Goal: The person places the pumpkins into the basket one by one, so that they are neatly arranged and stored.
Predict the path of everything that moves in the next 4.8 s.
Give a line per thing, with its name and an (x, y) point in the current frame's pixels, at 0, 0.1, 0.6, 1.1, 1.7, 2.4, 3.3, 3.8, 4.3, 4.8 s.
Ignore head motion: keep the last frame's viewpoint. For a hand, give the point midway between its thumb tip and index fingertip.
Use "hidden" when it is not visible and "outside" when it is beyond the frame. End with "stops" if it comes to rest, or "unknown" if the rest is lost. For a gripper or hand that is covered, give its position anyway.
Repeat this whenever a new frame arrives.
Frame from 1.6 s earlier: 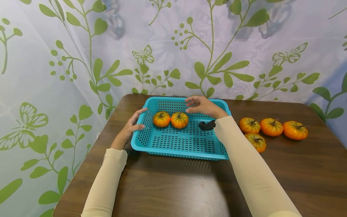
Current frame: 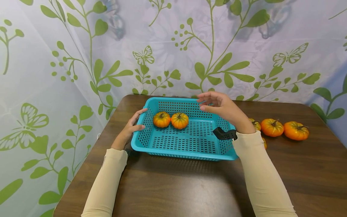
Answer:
small orange pumpkin: (264, 143) (264, 143) (264, 143) (264, 143) (264, 143) (264, 143) (264, 143) (256, 144) stops
right hand: (202, 103) (204, 104) (216, 107) (227, 111) (242, 117) (256, 128) (262, 137) (262, 141) stops

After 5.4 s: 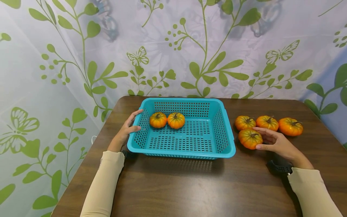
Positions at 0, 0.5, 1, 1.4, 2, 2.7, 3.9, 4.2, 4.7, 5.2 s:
small orange pumpkin: (250, 139) (252, 136) (252, 134) (251, 132) (247, 129) (241, 125) (221, 117) (216, 116) (210, 114) (204, 114)
right hand: (258, 137) (259, 134) (259, 132) (258, 130) (255, 128) (249, 124) (226, 115) (222, 113) (216, 111) (208, 112)

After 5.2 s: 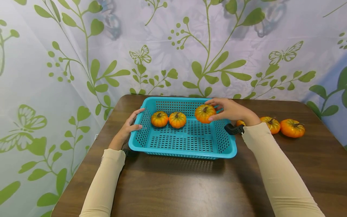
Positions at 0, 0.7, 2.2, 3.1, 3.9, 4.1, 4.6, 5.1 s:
small orange pumpkin: (205, 113) (199, 114) (195, 120) stops
right hand: (210, 112) (203, 112) (199, 117) (200, 117) (206, 113) (208, 112) (217, 113) (229, 114)

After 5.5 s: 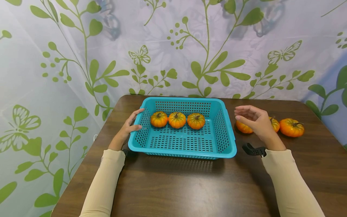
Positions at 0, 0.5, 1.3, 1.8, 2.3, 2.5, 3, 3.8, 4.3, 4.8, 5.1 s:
small orange pumpkin: (292, 127) (292, 127) (292, 127) (292, 127) (292, 127) (292, 127) (293, 128) (297, 126) (300, 121) (295, 116) (290, 113)
right hand: (239, 114) (262, 110) (298, 111) (309, 121) (306, 125) (303, 126) (301, 127) (305, 125) (308, 120) (302, 115) (297, 112)

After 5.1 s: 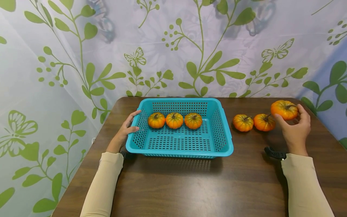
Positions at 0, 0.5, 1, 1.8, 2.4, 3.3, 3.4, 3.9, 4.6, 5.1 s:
small orange pumpkin: (284, 110) (276, 108) (270, 106) (254, 106) (242, 109) (230, 116) (228, 118) (222, 120) (209, 124) (200, 127)
right hand: (292, 109) (283, 106) (276, 104) (260, 104) (248, 108) (236, 116) (234, 116) (227, 119) (214, 123) (204, 126)

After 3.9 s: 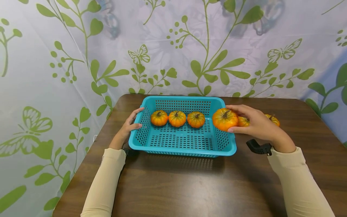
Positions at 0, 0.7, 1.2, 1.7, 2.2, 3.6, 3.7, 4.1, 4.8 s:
small orange pumpkin: (225, 120) (212, 124) (203, 126) (197, 127) (190, 123) (171, 128) (169, 129) (166, 132) (159, 135)
right hand: (230, 119) (216, 123) (207, 125) (201, 125) (193, 121) (174, 127) (173, 127) (168, 130) (161, 132)

